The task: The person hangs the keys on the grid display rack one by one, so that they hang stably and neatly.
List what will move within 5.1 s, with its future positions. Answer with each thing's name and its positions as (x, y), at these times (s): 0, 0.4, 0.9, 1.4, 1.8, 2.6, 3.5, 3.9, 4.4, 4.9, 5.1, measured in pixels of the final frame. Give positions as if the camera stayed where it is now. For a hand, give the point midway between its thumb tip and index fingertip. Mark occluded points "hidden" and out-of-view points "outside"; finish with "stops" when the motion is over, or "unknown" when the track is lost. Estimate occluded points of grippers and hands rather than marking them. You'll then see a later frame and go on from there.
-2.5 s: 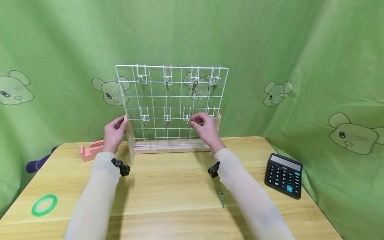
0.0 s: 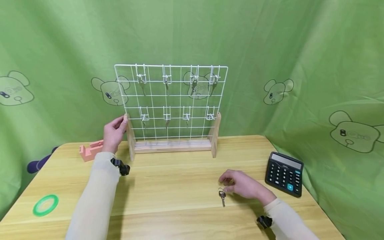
silver key with ring: (223, 197) (223, 197) (222, 196) (223, 200) (224, 202) (223, 201) (220, 181) (218, 171) (216, 158) (215, 146) (214, 141)
right hand: (230, 184) (227, 187) (228, 189) (230, 190) (231, 192) (232, 190) (230, 176) (228, 166) (227, 152) (226, 140) (226, 135)

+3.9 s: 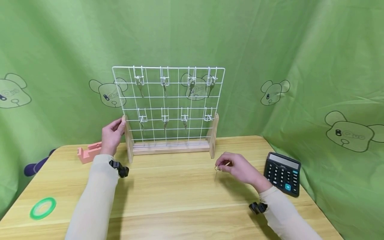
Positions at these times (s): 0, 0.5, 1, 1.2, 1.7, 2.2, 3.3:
silver key with ring: (217, 171) (214, 159) (213, 147) (212, 142) (212, 132) (212, 125) (212, 125)
right hand: (226, 166) (225, 153) (224, 141) (223, 136) (222, 126) (223, 120) (222, 120)

